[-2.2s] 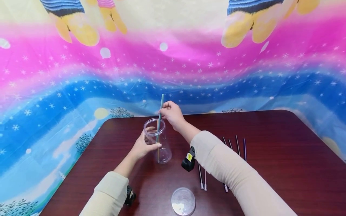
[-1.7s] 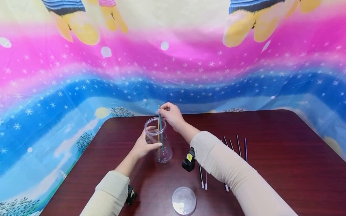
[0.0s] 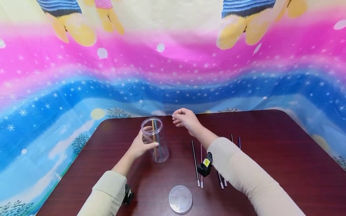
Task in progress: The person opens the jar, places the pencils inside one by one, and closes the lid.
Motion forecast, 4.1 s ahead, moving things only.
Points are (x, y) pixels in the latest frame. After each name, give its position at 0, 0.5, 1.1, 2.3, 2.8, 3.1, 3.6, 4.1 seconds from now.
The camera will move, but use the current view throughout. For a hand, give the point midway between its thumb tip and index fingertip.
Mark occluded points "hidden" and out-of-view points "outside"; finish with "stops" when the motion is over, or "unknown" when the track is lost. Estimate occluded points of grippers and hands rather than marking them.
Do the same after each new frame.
dark blue pencil: (240, 146) (240, 146) (240, 146) (240, 146) (240, 146) (240, 146) (235, 159) (239, 157)
right hand: (175, 115) (192, 119) (209, 125) (235, 138) (241, 142) (243, 145) (243, 148) (244, 148)

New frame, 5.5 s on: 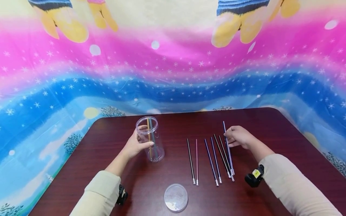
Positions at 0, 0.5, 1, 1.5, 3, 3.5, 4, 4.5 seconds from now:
dark blue pencil: (229, 148) (215, 142) (199, 133) (186, 119) (159, 106) (154, 115) (154, 119) (153, 123)
right hand: (227, 135) (215, 129) (203, 120) (191, 106) (165, 95) (157, 105) (155, 107) (154, 105)

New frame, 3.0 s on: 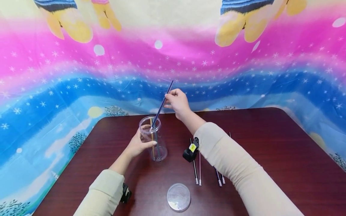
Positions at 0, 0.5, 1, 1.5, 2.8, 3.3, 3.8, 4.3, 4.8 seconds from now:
dark blue pencil: (162, 106) (157, 115) (156, 119) (156, 123) (156, 136) stops
right hand: (168, 95) (160, 104) (158, 106) (157, 105) (154, 112) (153, 112) (151, 113) (150, 113) (152, 116)

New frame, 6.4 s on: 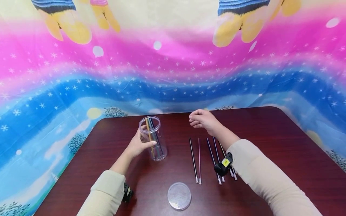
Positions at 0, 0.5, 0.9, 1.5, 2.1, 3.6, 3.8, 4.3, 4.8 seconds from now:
black striped pencil: (234, 168) (234, 168) (234, 168) (234, 168) (227, 150) (230, 146) (225, 143) (211, 138) (194, 127)
right hand: (192, 117) (211, 125) (222, 132) (232, 139) (233, 145) (231, 140) (225, 136) (212, 130) (197, 119)

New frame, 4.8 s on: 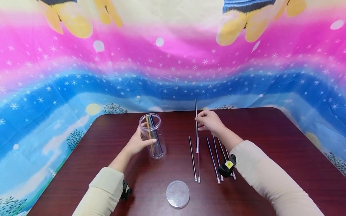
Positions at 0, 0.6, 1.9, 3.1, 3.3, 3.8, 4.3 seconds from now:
black striped pencil: (197, 126) (178, 108) (155, 109) (158, 137) stops
right hand: (198, 118) (181, 100) (157, 103) (153, 104) (155, 104) (160, 105) (168, 108)

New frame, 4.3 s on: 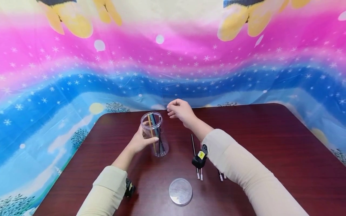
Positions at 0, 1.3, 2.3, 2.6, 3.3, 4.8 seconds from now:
dark gray-green striped pencil: (225, 136) (225, 136) (225, 136) (231, 154) (234, 154) (212, 136)
right hand: (169, 107) (212, 122) (231, 140) (231, 143) (231, 144) (215, 121)

